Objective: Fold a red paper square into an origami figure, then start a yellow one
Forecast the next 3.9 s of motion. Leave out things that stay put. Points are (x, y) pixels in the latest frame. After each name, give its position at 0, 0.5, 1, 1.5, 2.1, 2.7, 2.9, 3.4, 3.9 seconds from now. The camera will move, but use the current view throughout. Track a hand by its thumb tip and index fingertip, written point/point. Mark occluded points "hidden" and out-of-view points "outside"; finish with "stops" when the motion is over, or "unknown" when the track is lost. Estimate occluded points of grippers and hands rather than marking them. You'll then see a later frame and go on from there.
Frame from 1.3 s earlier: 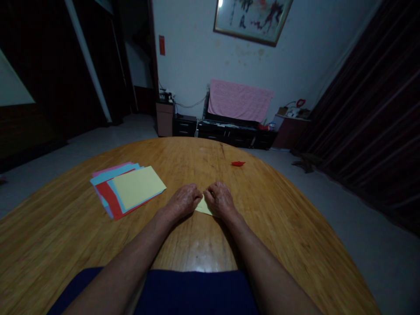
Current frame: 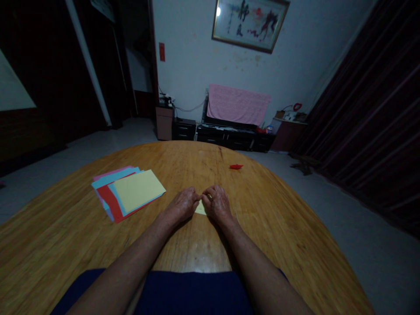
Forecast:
left hand: (198, 200)/(198, 206) (195, 201)/(193, 208) (183, 207)/(181, 216) (197, 202)/(197, 206) (201, 204)/(200, 209) (200, 202)/(200, 207) stops
right hand: (204, 195)/(203, 196) (204, 195)/(203, 195) (204, 195)/(203, 195) (204, 195)/(203, 195) (216, 196)/(218, 199) (209, 195)/(209, 192) (209, 195)/(207, 193) (211, 202)/(206, 200) (212, 205)/(205, 203)

